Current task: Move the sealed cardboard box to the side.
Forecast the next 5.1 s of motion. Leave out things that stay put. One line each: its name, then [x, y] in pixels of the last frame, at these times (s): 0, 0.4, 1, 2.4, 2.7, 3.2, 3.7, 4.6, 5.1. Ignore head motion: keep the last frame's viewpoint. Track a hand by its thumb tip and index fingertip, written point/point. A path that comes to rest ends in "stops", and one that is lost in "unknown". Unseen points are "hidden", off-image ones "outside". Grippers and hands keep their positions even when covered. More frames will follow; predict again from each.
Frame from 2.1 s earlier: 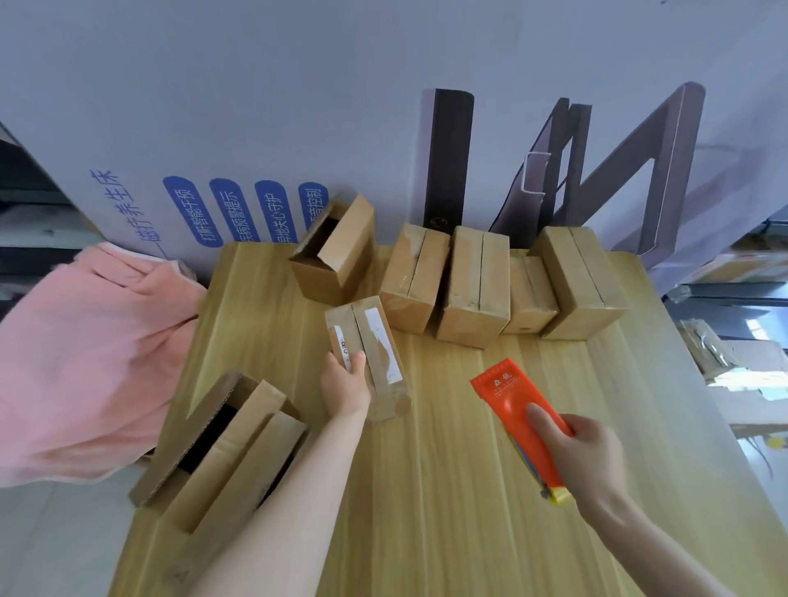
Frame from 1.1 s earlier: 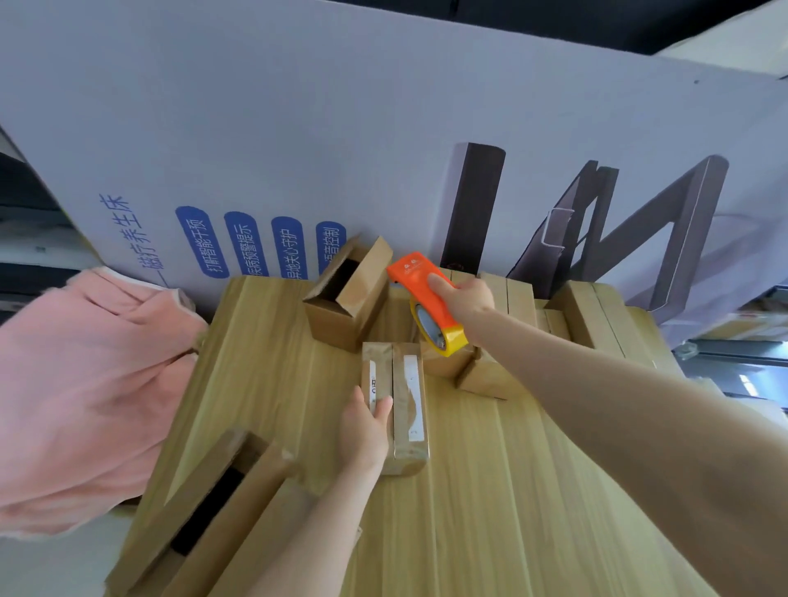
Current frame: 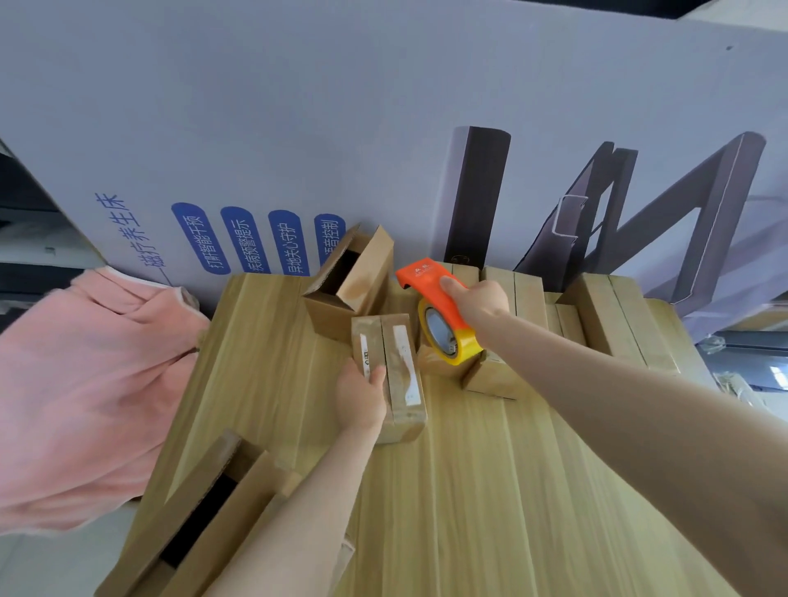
orange tape dispenser: [440, 308] [482, 303] [492, 327] [523, 329] [525, 325] [525, 313] [506, 326] outside outside
cardboard box with torn white labels: [388, 374] [409, 372] [422, 337] [423, 323] [421, 320] [428, 343] stops
plain brown cardboard box: [350, 283] [350, 283] [350, 283] [350, 283] [350, 283] [365, 279] [358, 283] [526, 353] outside
left hand: [377, 363]/[373, 372] [400, 358]/[395, 359] [418, 321]/[404, 319] [453, 376]/[456, 369] [478, 369]/[465, 356] [390, 265]/[369, 236] [384, 291]/[325, 270] [551, 400]/[443, 305] outside
right hand: [444, 273]/[456, 300] [495, 271]/[501, 303] [499, 293]/[508, 321] [535, 298]/[539, 326] [537, 295]/[540, 322] [538, 282]/[538, 313] [516, 295]/[518, 320] outside unknown

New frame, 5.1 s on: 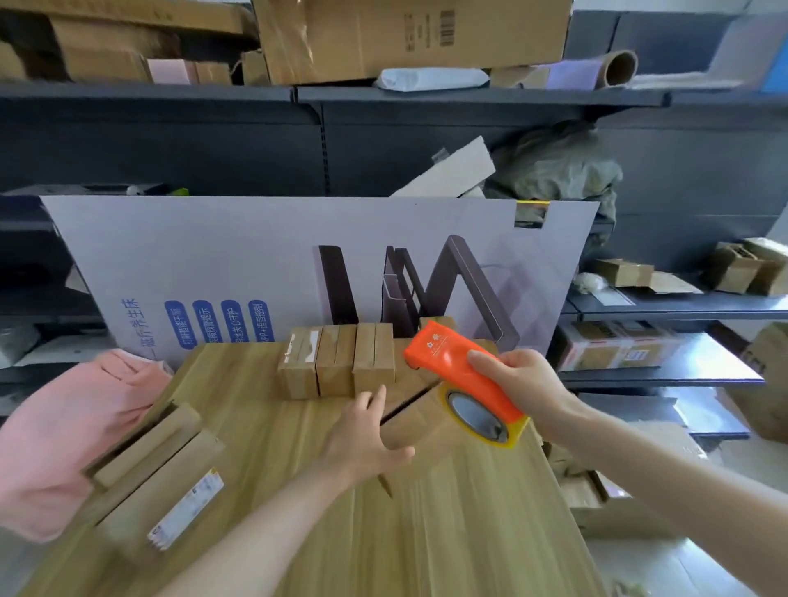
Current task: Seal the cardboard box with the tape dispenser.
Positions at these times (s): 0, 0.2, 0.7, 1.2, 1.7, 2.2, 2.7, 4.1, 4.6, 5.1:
orange tape dispenser: [465, 380] [446, 407] [426, 426] [420, 364] [433, 336] [408, 350] [412, 425] [406, 484] [408, 485] [402, 483]
plain brown cardboard box: [416, 427] [419, 468] [386, 505] [377, 506] stops
left hand: [415, 450]/[381, 382] [413, 481]/[394, 405] [342, 510]/[373, 455] [377, 330]/[386, 344] [387, 304]/[393, 309] [363, 331]/[365, 327] [314, 391]/[322, 390] [312, 439]/[315, 441] [316, 455]/[323, 456] [328, 469]/[334, 472]
right hand: [466, 352]/[481, 386] [448, 379]/[462, 408] [423, 402]/[440, 431] [425, 352]/[432, 372] [437, 325]/[444, 339] [410, 343]/[421, 358] [410, 414]/[426, 431] [403, 472]/[425, 490] [405, 467]/[429, 486] [390, 462]/[416, 468]

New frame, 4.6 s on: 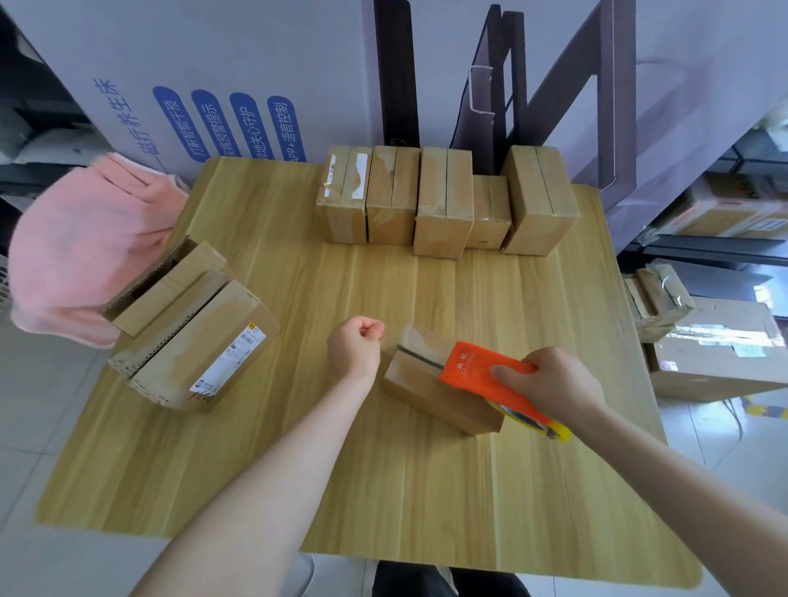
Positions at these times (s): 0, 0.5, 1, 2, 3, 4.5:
orange tape dispenser: [497, 385] [487, 379] [484, 380] [585, 444] [560, 420] [767, 227]
plain brown cardboard box: [440, 385] [440, 383] [452, 390] [457, 382] [460, 385] [440, 401]
left hand: [374, 326]/[383, 329] [386, 338]/[392, 340] [423, 329]/[419, 308] [448, 335]/[439, 346] [478, 363]/[442, 344] [753, 86]/[691, 146]
right hand: [496, 365]/[524, 389] [474, 352]/[507, 364] [476, 355]/[509, 369] [590, 432]/[610, 452] [536, 383]/[567, 390] outside

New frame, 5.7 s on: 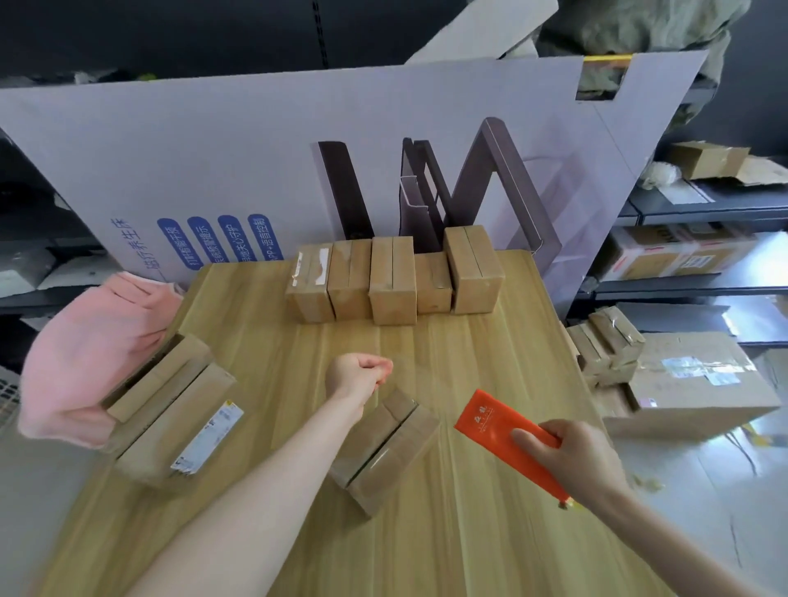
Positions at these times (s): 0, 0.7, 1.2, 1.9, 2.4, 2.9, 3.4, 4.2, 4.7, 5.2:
orange tape dispenser: [511, 443] [485, 450] [472, 428] [471, 384] [461, 407] [459, 406] [459, 407] [458, 408] [459, 412] [448, 399]
plain brown cardboard box: [384, 449] [384, 449] [396, 450] [429, 444] [430, 450] [432, 451] [430, 452] [426, 451] [424, 451] [422, 460]
left hand: [391, 367]/[389, 368] [391, 386]/[391, 386] [403, 397]/[385, 392] [387, 409]/[377, 415] [406, 414]/[410, 394] [411, 413]/[413, 389] [418, 416]/[428, 385] [386, 418]/[363, 423] [379, 417]/[379, 411] [368, 446]/[353, 431]
right hand: [517, 431]/[532, 454] [490, 436]/[506, 457] [480, 416]/[503, 430] [482, 367]/[492, 407] [473, 390]/[479, 424] [470, 390]/[470, 424] [470, 393]/[476, 426] [469, 393]/[472, 427] [469, 395]/[470, 427] [458, 378]/[456, 410]

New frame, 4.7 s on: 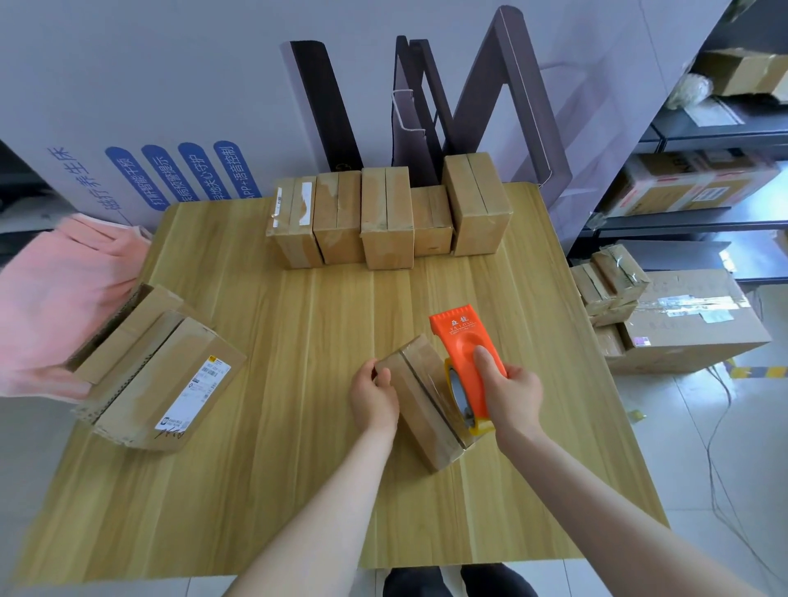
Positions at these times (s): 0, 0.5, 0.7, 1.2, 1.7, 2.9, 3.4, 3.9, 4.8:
orange tape dispenser: [468, 366] [456, 352] [490, 342] [516, 332] [513, 265] [538, 463] [500, 442] [469, 379] [463, 372]
plain brown cardboard box: [426, 401] [424, 410] [433, 416] [395, 428] [392, 430] [392, 430] [392, 430] [406, 429] [430, 418]
left hand: [378, 369]/[377, 362] [367, 399]/[350, 384] [405, 369]/[414, 329] [399, 344]/[385, 334] [448, 200]/[450, 208] [400, 341]/[405, 341] [400, 363]/[409, 363] [368, 368]/[381, 383] [383, 378]/[373, 385]
right hand: [479, 347]/[479, 381] [467, 329]/[465, 364] [509, 324]/[498, 355] [536, 319]/[531, 350] [539, 262]/[539, 279] [541, 446]/[560, 479] [506, 427]/[527, 455] [474, 369]/[497, 380] [476, 354]/[478, 387]

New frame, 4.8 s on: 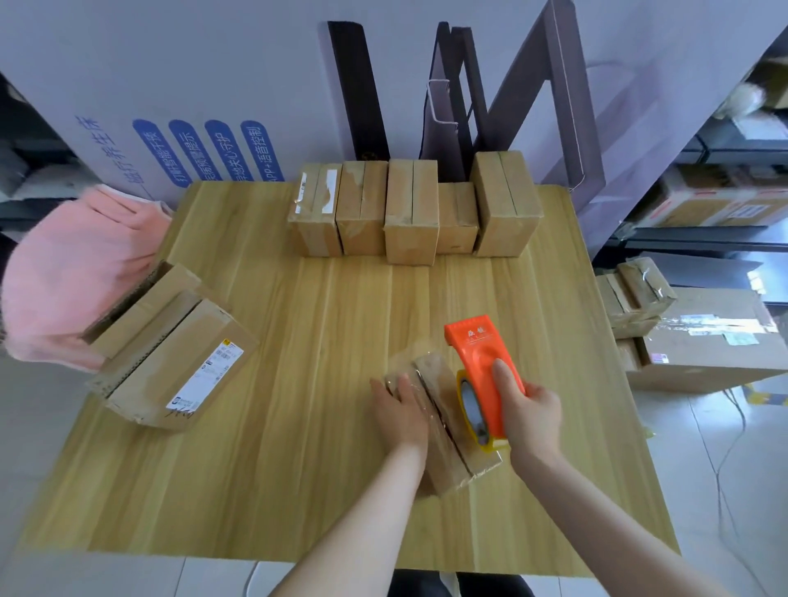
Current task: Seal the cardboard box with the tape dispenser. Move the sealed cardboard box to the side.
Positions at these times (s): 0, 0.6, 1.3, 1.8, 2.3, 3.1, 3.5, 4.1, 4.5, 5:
orange tape dispenser: [484, 379] [487, 379] [490, 379] [492, 380] [490, 379] [482, 377] [490, 379] [514, 378] [534, 364] [480, 311]
plain brown cardboard box: [443, 422] [447, 425] [446, 424] [444, 422] [451, 424] [441, 422] [439, 423] [436, 415] [443, 406] [378, 388]
left hand: [398, 377]/[386, 382] [415, 380]/[417, 350] [420, 381]/[427, 340] [426, 390]/[439, 353] [429, 380]/[400, 311] [407, 374]/[386, 358] [403, 375]/[392, 362] [390, 389]/[374, 403] [424, 374]/[413, 333] [362, 382]/[341, 375]
right hand: [499, 362]/[498, 397] [500, 359]/[498, 394] [503, 362]/[499, 393] [505, 361]/[500, 395] [504, 360]/[499, 394] [495, 358]/[495, 391] [505, 358]/[499, 391] [532, 358]/[523, 393] [554, 342]/[542, 373] [496, 286]/[491, 320]

